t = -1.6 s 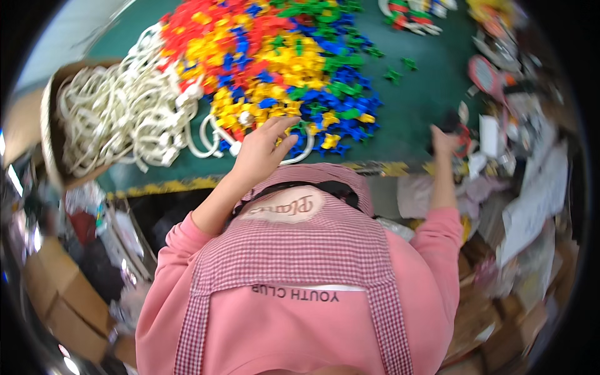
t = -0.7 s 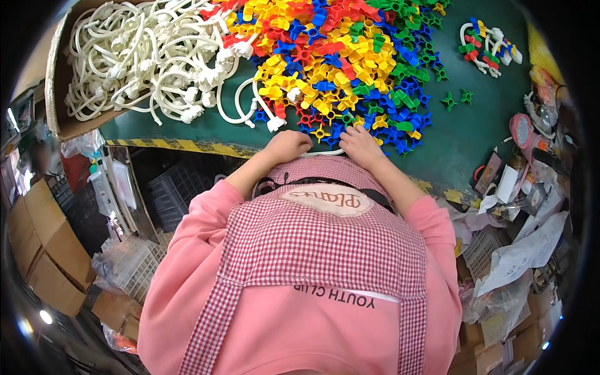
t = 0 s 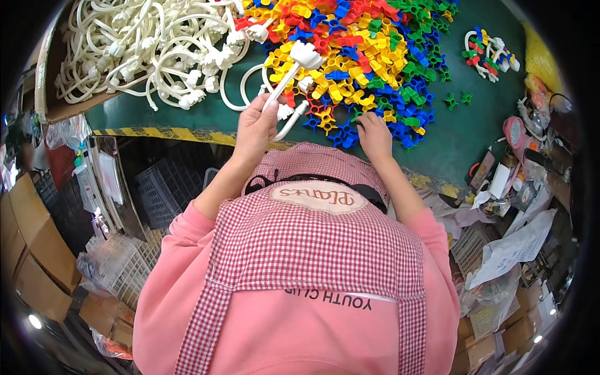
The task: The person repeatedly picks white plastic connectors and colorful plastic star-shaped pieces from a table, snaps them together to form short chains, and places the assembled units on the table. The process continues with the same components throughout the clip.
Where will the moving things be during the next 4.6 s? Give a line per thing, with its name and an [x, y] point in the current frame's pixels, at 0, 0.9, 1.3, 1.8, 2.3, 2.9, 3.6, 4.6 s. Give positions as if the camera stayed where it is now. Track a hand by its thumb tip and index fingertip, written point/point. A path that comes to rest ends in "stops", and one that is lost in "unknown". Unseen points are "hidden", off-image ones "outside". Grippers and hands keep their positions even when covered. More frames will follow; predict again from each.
white curved plastic connector: [265, 111] [243, 112] [237, 116] [241, 125] [261, 129] [293, 106] hidden hidden
white curved plastic connector: [223, 89] [223, 89] [223, 89] [223, 89] [223, 89] [223, 89] [223, 89] [241, 95]
yellow, red and green star stack: hidden hidden [318, 128] [317, 121] [297, 141] [316, 141] hidden hidden
left hand: [276, 102]/[285, 101] [249, 105]/[261, 103] [245, 105]/[253, 108] [254, 113]/[259, 118] [274, 121]/[280, 127] [292, 100]/[306, 112] [268, 90]/[253, 75] [244, 92]/[234, 88]
right hand: [360, 127]/[360, 120] [334, 122]/[333, 111] [331, 124]/[324, 118] [312, 132]/[313, 121] [351, 137]/[348, 122] [344, 134]/[344, 117] [437, 102]/[442, 90] [332, 149]/[326, 139]

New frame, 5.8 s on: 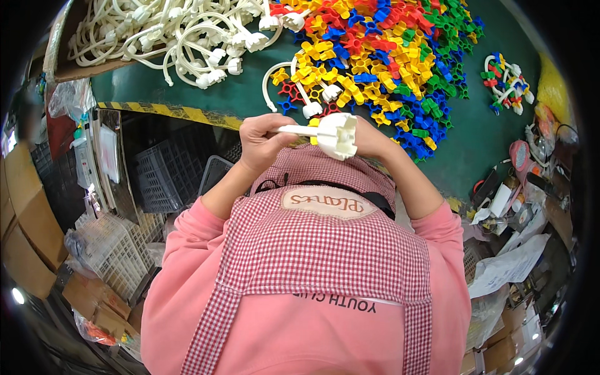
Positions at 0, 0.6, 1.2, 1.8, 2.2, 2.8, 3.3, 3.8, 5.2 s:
white curved plastic connector: [279, 129] [241, 122] [268, 107] [485, 94] hidden hidden hidden hidden hidden
white curved plastic connector: [278, 66] [278, 66] [278, 66] [278, 66] [281, 62] [295, 36] [230, 106] [217, 120] [282, 110]
yellow, blue and green star stack: [316, 131] [296, 129] [308, 116] [490, 79] hidden hidden hidden hidden hidden
red star piece: hidden [327, 115] [340, 106] [482, 104] hidden hidden hidden hidden hidden
red and yellow star stack: hidden hidden hidden hidden hidden hidden hidden [320, 107] [367, 118]
left hand: [297, 133]/[295, 127] [251, 115]/[257, 114] [285, 99]/[285, 98] [296, 97]/[310, 87] [298, 93]/[308, 88] [317, 30]/[315, 18] [237, 97]/[235, 87] [225, 107]/[224, 98] [301, 110]/[302, 99]
right hand: [327, 142]/[322, 133] [336, 112]/[336, 108] [343, 112]/[347, 104] [494, 116]/[489, 112] [449, 87]/[460, 82] [382, 95]/[377, 87] [326, 103]/[323, 97] [327, 107]/[320, 97] [346, 124]/[350, 113]

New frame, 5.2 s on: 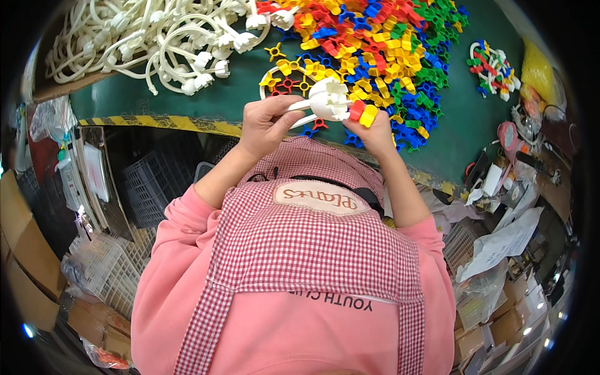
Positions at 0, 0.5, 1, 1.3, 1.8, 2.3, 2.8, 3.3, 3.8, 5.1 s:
white curved plastic connector: [281, 112] [345, 135] [357, 112] [370, 114] [373, 82] hidden hidden hidden hidden hidden
white curved plastic connector: [277, 69] [277, 69] [277, 69] [277, 69] [277, 69] [259, 86] [299, 64] [290, 77] [316, 92] [335, 90]
red and yellow star stack: [362, 113] [371, 119] [382, 126] [393, 132] [406, 109] hidden hidden hidden hidden hidden
green star piece: hidden hidden [398, 124] [406, 119] [421, 110] hidden hidden hidden hidden hidden
green, blue and yellow star stack: hidden hidden hidden hidden hidden hidden hidden hidden [395, 110] [360, 128]
left hand: [301, 111]/[300, 100] [363, 145]/[364, 134] [376, 119]/[375, 111] [389, 124]/[388, 115] [400, 74]/[398, 60] [261, 82]/[257, 65] [301, 68]/[293, 64] [285, 82]/[288, 73] [311, 90]/[317, 81] [330, 86]/[336, 96]
right hand: [342, 121]/[345, 109] [358, 149]/[356, 132] [402, 126]/[402, 121] [402, 132]/[403, 125] [430, 97]/[424, 98] [443, 97]/[447, 91] [402, 105]/[403, 96] [361, 120]/[363, 109] [395, 110]/[401, 106] [385, 125]/[390, 113]

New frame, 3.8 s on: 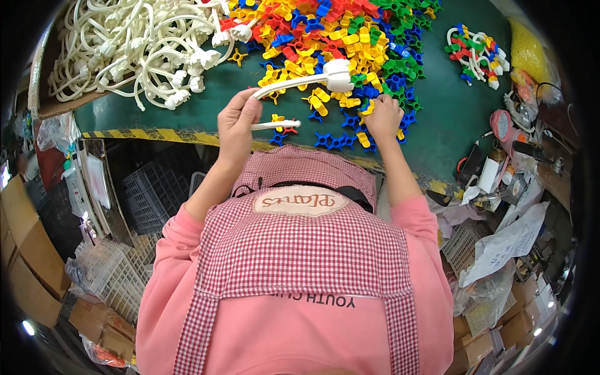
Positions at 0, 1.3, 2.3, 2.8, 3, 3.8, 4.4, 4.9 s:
white curved plastic connector: [255, 97] [271, 92] [359, 50] [457, 59] [458, 50] [469, 22] hidden hidden
green, blue and yellow star stack: [368, 108] [307, 126] [368, 96] [458, 71] [452, 54] hidden hidden hidden
yellow star piece: hidden [359, 117] [390, 103] [474, 85] [467, 73] [465, 12] hidden hidden
left hand: [254, 95]/[264, 87] [270, 89]/[282, 98] [351, 40]/[367, 57] [363, 58]/[365, 54] [321, 61]/[327, 59] [311, 69]/[317, 68] [301, 63]/[304, 60] [192, 32]/[192, 18]
right hand: [368, 108]/[375, 103] [356, 124]/[360, 111] [384, 102]/[363, 105] [493, 80]/[487, 76] [494, 62]/[486, 58] [469, 35]/[477, 29] [427, 20]/[420, 18] [388, 80]/[392, 74]

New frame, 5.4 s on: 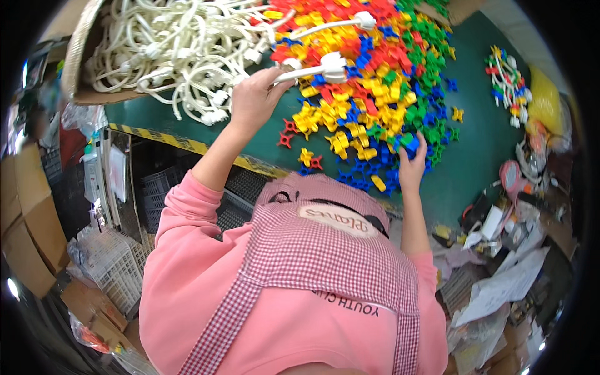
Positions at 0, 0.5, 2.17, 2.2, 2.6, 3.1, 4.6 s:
white curved plastic connector: [279, 79] [280, 130] [269, 173] [267, 171] [246, 159] [281, 151] [466, 160]
yellow, green and blue star stack: [410, 143] [368, 166] [337, 171] [333, 172] [279, 174] [296, 170] [485, 164]
red star piece: hidden hidden hidden hidden hidden [314, 172] [461, 176]
left hand: [291, 81]/[282, 73] [294, 124]/[296, 119] [284, 176]/[285, 170] [279, 174]/[281, 168] [253, 157]/[258, 154] [286, 153]/[292, 157] [284, 106]/[291, 105]
right hand: [403, 147]/[415, 134] [376, 175]/[373, 158] [322, 180]/[333, 173] [320, 181]/[331, 172] [312, 169]/[311, 158] [317, 177]/[319, 165] [356, 131]/[355, 117]

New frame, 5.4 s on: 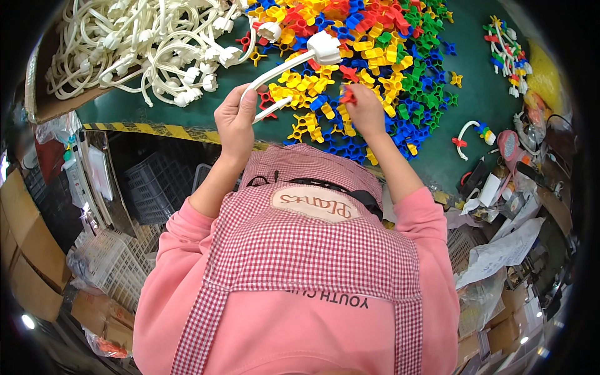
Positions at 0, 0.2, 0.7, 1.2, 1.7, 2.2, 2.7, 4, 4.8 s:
white curved plastic connector: [249, 91] [255, 85] [271, 78] [320, 90] [351, 89] [363, 91] [348, 75] [481, 133] [481, 133]
white curved plastic connector: hidden hidden hidden hidden hidden hidden hidden [252, 49] [238, 54]
yellow, blue and red star stack: [349, 97] [354, 87] [358, 92] [352, 117] [362, 127] [356, 128] [367, 123] hidden hidden
green star piece: hidden hidden hidden hidden hidden [385, 125] [395, 123] [474, 154] [474, 154]
left hand: [252, 89]/[264, 85] [259, 83]/[271, 81] [270, 75]/[286, 82] [313, 83]/[321, 101] [334, 81]/[339, 100] [341, 75]/[336, 101] [340, 64]/[346, 92] [262, 56]/[248, 41] [229, 58]/[239, 48]
right hand: [350, 101]/[349, 88] [356, 88]/[352, 79] [362, 92]/[363, 88] [343, 132]/[347, 118] [392, 115]/[400, 113] [383, 134]/[394, 116] [388, 125]/[395, 108] [340, 86]/[336, 80] [363, 93]/[364, 73]

